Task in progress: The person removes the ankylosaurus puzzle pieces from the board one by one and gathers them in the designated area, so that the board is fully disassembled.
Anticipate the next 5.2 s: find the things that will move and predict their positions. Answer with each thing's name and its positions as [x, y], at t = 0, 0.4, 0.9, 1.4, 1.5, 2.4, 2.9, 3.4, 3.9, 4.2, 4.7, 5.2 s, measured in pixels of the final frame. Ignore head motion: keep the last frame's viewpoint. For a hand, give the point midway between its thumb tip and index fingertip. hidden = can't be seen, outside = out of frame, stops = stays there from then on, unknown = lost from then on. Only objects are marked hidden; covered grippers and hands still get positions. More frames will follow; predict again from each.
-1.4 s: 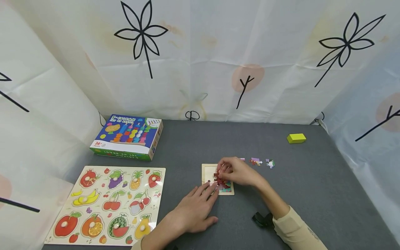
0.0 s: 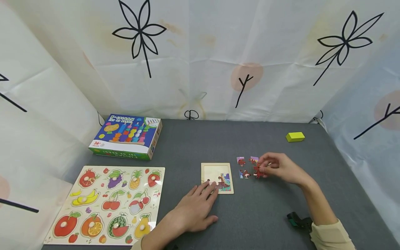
right hand: [260, 169] [260, 172] [259, 172] [260, 172] [260, 172] [261, 172] [251, 172] [233, 174] [223, 178] stops

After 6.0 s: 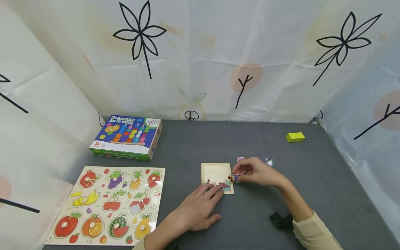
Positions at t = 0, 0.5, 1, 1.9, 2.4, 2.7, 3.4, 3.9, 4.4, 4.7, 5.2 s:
purple and blue jigsaw piece: [233, 178] [254, 176] [272, 176] stops
right hand: [235, 178] [254, 176] [272, 174] [274, 175] [274, 173] [271, 172] [252, 174] [236, 176] [218, 179] [211, 180] [210, 183]

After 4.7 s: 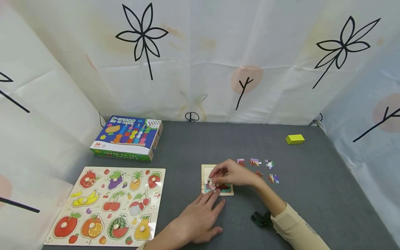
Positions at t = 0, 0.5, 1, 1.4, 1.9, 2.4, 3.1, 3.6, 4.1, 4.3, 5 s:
teal and brown corner jigsaw piece: [209, 186] [208, 186] [210, 187] [216, 185] [235, 185] [245, 190] [246, 193] stops
right hand: [211, 182] [210, 184] [209, 184] [217, 180] [237, 181] [247, 186] [246, 189] [245, 189] [239, 189] [235, 188] [219, 186]

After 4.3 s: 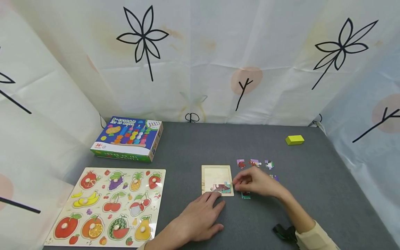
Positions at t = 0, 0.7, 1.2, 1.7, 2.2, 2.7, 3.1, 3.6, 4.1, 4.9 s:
brown and green edge jigsaw piece: [218, 188] [218, 188] [218, 189] [217, 188] [219, 189] [230, 188] [249, 191] [259, 193] [261, 194] [261, 196]
right hand: [235, 189] [219, 187] [215, 188] [215, 188] [218, 188] [234, 186] [250, 189] [261, 192] [261, 193] [253, 190]

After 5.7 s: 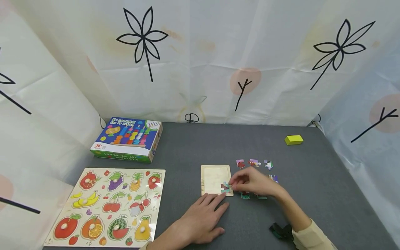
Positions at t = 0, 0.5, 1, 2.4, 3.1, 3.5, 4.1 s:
mostly teal corner jigsaw piece: [226, 188] [226, 188] [226, 188] [259, 191] [276, 194] [276, 194] hidden
right hand: [231, 189] [227, 186] [226, 186] [262, 190] [278, 191] [277, 192] unknown

